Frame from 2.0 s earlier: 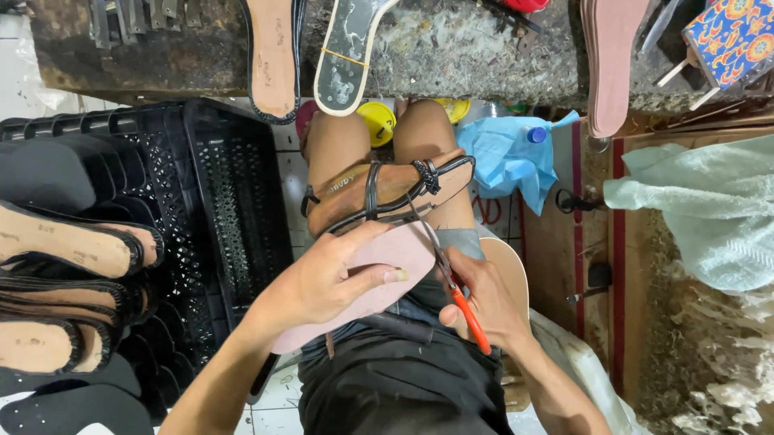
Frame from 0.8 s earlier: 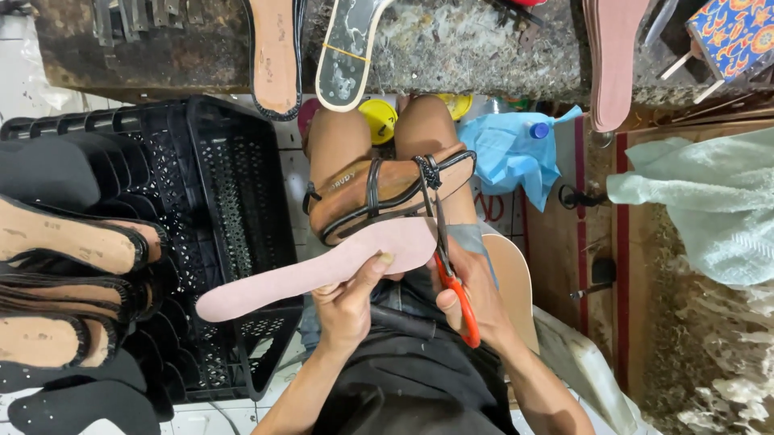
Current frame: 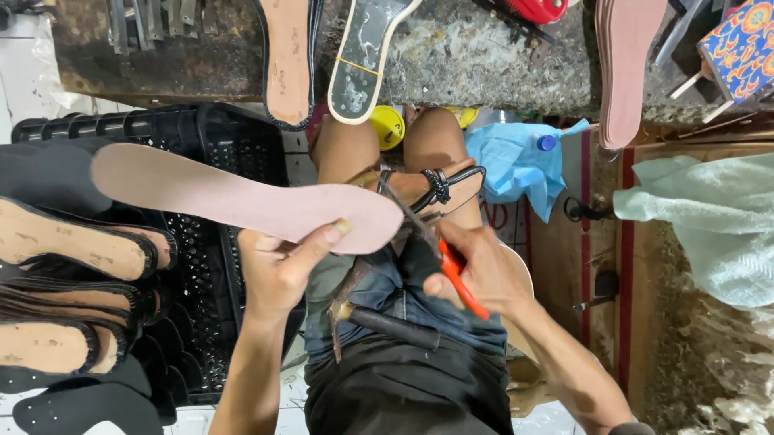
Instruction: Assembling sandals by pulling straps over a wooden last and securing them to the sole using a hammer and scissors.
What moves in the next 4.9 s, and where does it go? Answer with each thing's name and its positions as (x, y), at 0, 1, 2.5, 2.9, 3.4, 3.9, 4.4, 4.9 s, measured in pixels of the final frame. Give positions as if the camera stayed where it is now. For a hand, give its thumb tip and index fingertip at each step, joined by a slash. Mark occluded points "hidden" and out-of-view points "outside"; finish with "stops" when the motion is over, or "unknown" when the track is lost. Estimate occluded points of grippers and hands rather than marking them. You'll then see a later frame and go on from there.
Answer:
orange-handled scissors: (443, 254) (508, 50) stops
pink insole: (252, 205) (406, 239) (376, 198) (393, 193) (396, 185) (381, 193) (405, 198) (406, 199)
black strappy sandal: (423, 196) (423, 196) (376, 176) (382, 177) (381, 173) (372, 175) (397, 178) (398, 178)
wooden shoe last: (405, 187) (405, 187) (371, 166) (372, 165) (341, 172) (344, 167) (391, 162) (392, 164)
left hand: (336, 228)/(331, 210) (435, 301)/(423, 291) (355, 222)/(342, 185) (357, 214)/(350, 194) (353, 210)/(346, 193) (350, 214)/(344, 195) (376, 194)/(387, 163) (355, 191)/(379, 158)
right hand: (421, 282)/(446, 258) (409, 275)/(425, 228) (381, 216)/(374, 196) (449, 168)/(449, 142) (347, 190)/(331, 151) (371, 175)/(347, 141) (469, 159)/(481, 140) (470, 170)/(483, 165)

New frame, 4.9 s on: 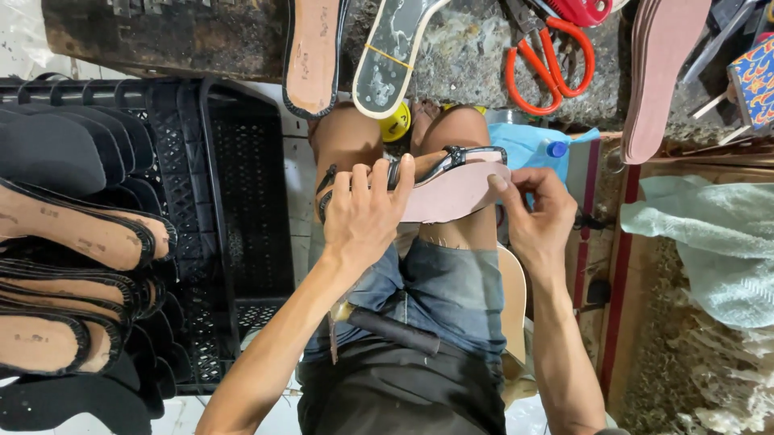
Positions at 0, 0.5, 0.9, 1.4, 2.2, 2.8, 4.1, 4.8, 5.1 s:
pink insole: (429, 202) (423, 203) (419, 197) (429, 199) (437, 235) (424, 205) (439, 230) (407, 220) (386, 209)
black strappy sandal: (423, 180) (421, 180) (419, 179) (430, 179) (439, 226) (411, 208) (418, 228) (396, 201) (384, 187)
wooden shoe last: (423, 166) (423, 166) (421, 163) (433, 165) (427, 214) (398, 226) (409, 235) (397, 191) (385, 179)
hammer with black grip: (376, 324) (376, 324) (376, 324) (615, 353) (604, 293) (480, 325) (540, 309) (454, 251) (395, 225)
left hand: (375, 190)/(407, 157) (379, 190)/(410, 160) (371, 192)/(406, 155) (384, 196)/(412, 157) (416, 253)/(433, 183) (426, 228)/(386, 189) (442, 284)/(406, 197) (383, 230)/(346, 191) (378, 227)/(344, 185)
right hand: (497, 176)/(511, 173) (440, 156)/(442, 102) (408, 278)/(414, 246) (539, 343)/(563, 300) (542, 249)/(592, 213) (443, 295)/(447, 289) (510, 267)/(508, 246) (444, 240)/(442, 230) (404, 229)/(402, 223)

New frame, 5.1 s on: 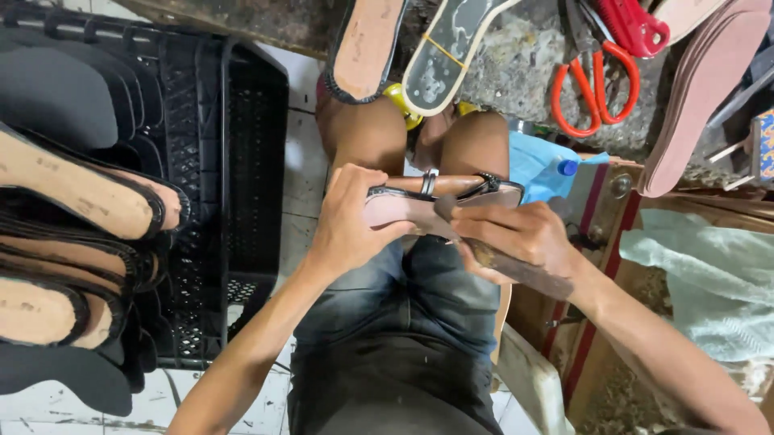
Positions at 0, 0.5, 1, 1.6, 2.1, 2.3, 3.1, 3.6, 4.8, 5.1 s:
pink insole: (423, 213) (387, 209) (408, 219) (379, 217) (442, 229) (447, 231) (449, 236) (453, 226) (471, 219) (463, 216)
black strappy sandal: (433, 192) (421, 192) (430, 199) (421, 194) (442, 214) (443, 212) (444, 217) (450, 209) (470, 199) (463, 198)
wooden shoe last: (435, 185) (430, 187) (438, 192) (426, 189) (445, 202) (447, 203) (452, 207) (460, 197) (482, 188) (475, 186)
hammer with black grip: (498, 251) (450, 248) (475, 253) (427, 252) (497, 311) (460, 274) (417, 300) (505, 310) (530, 332) (538, 319)
left hand: (410, 230)/(384, 183) (410, 224)/(379, 183) (412, 231)/(387, 188) (401, 223)/(376, 192) (421, 225)/(447, 179) (439, 248)/(458, 190) (438, 256)/(460, 187) (424, 244)/(449, 188) (414, 202)/(464, 177) (398, 214)/(459, 177)
right hand: (459, 242)/(456, 235) (418, 236)/(413, 222) (439, 239)/(431, 232) (388, 241)/(386, 228) (470, 313)/(483, 290) (467, 288)/(461, 292) (399, 299)/(406, 290) (486, 324)/(487, 308) (493, 314)/(480, 304) (512, 320)/(504, 292)

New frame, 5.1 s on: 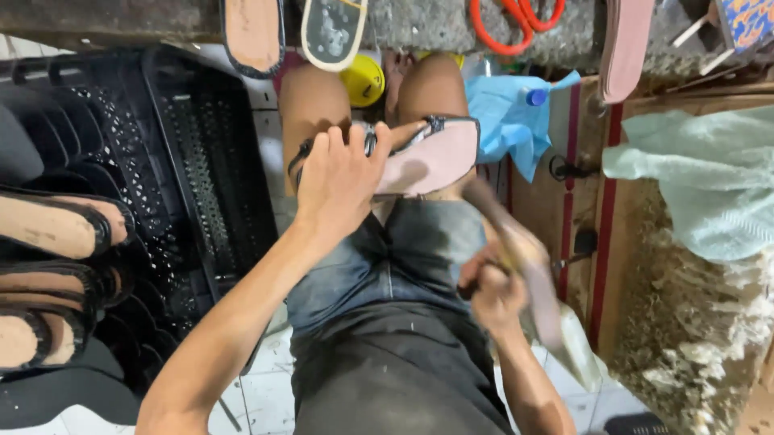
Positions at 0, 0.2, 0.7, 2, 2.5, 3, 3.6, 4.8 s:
pink insole: (402, 169) (406, 174) (413, 173) (417, 178) (416, 176) (421, 164) (405, 176) (406, 192)
black strappy sandal: (397, 151) (403, 155) (409, 155) (414, 158) (417, 153) (404, 152) (400, 161) (385, 183)
wooden shoe last: (402, 135) (407, 139) (414, 139) (421, 143) (424, 141) (402, 142) (397, 150) (371, 186)
hammer with black grip: (508, 261) (488, 230) (512, 232) (548, 195) (491, 242) (492, 234) (495, 238) (522, 280)
left hand: (342, 183)/(383, 129) (348, 177)/(383, 132) (352, 179)/(390, 132) (376, 170)/(407, 132) (368, 186)/(409, 127) (413, 204)/(433, 172) (408, 221)/(410, 218) (426, 210)/(395, 128)
right hand: (481, 267)/(471, 242) (473, 232)/(476, 196) (498, 247)/(491, 229) (541, 198)/(508, 237) (477, 248)/(461, 272) (460, 234)/(465, 243) (471, 238)/(474, 255) (479, 268)/(490, 237)

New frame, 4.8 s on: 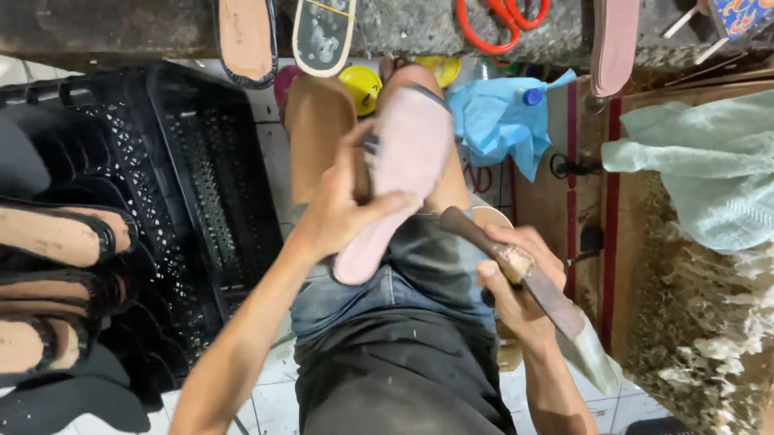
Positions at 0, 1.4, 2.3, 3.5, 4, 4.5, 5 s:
pink insole: (397, 181) (391, 170) (389, 171) (380, 165) (378, 164) (380, 158) (387, 158)
black strappy sandal: (375, 173) (371, 177) (365, 171) (359, 168) (356, 166) (356, 159) (362, 159)
hammer with black grip: (513, 265) (468, 204) (438, 112) (436, 261) (437, 258) (464, 283) (418, 254)
left hand: (416, 199)/(385, 120) (402, 168)/(373, 151) (378, 161)/(361, 146) (366, 155)/(348, 133) (363, 151)/(353, 139) (369, 143)/(352, 132) (376, 143)/(355, 129)
right hand: (470, 254)/(481, 224) (437, 189)/(438, 166) (397, 118)/(396, 97) (410, 248)/(412, 237) (411, 240)/(415, 227) (443, 262)/(445, 249) (391, 232)/(396, 222)

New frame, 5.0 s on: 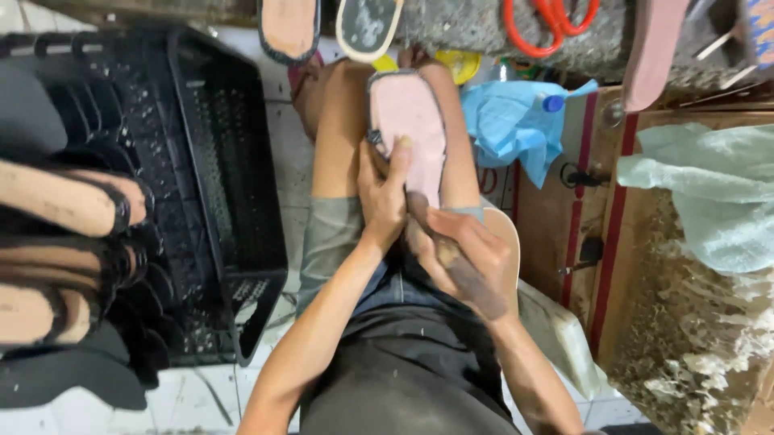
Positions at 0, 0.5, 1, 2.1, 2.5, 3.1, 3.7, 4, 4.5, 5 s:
pink insole: (415, 155) (333, 141) hidden hidden hidden hidden hidden hidden hidden hidden
black strappy sandal: (389, 153) (312, 147) (383, 177) (220, 110) (435, 111) (503, 184) outside hidden hidden hidden
wooden shoe last: hidden hidden (419, 183) (394, 211) (362, 187) (409, 186) (443, 186) (455, 175) (426, 180) (392, 202)
hammer with black grip: (452, 255) (395, 291) stops
tan sole with black edging: (289, 25) (289, 25) (289, 25) (289, 25) (289, 25) (289, 25) (289, 25) (289, 25) outside outside
left hand: (407, 138)/(382, 122) (295, 148)/(292, 118) (376, 208)/(377, 147) (197, 174)/(272, 118) (438, 237)/(433, 212) (410, 211)/(420, 187) (448, 149)/(447, 141) (450, 143)/(450, 136) outside outside
right hand: (422, 230)/(428, 221) (397, 292)/(381, 268) (434, 234)/(452, 202) (418, 251)/(428, 207) (452, 248)/(454, 219) (623, 123)/(606, 115) outside unknown

